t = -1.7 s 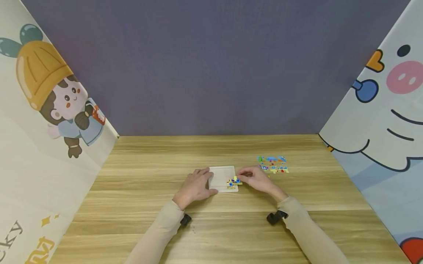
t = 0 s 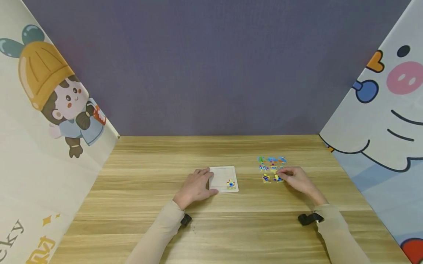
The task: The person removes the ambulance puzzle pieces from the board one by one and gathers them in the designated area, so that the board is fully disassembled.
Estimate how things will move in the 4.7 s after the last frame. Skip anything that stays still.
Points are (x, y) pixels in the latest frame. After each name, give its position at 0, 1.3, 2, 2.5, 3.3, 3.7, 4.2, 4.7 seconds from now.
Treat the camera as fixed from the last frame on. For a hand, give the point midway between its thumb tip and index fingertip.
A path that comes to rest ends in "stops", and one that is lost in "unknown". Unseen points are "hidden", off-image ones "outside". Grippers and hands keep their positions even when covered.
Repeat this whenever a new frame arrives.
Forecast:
yellow corner puzzle piece with blue wheel: (231, 184) (231, 184) (231, 184) (231, 185) (231, 184) (231, 185) (234, 185) (249, 181)
right hand: (280, 174) (268, 174) (249, 178) (233, 182) (232, 186) (232, 185) (235, 182) (250, 177)

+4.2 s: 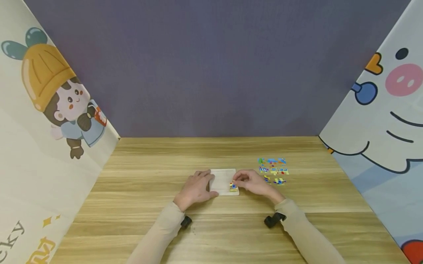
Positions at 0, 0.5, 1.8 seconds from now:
yellow corner puzzle piece with blue wheel: (234, 186) (249, 182) (291, 179)
right hand: (235, 183) (250, 178) (293, 173)

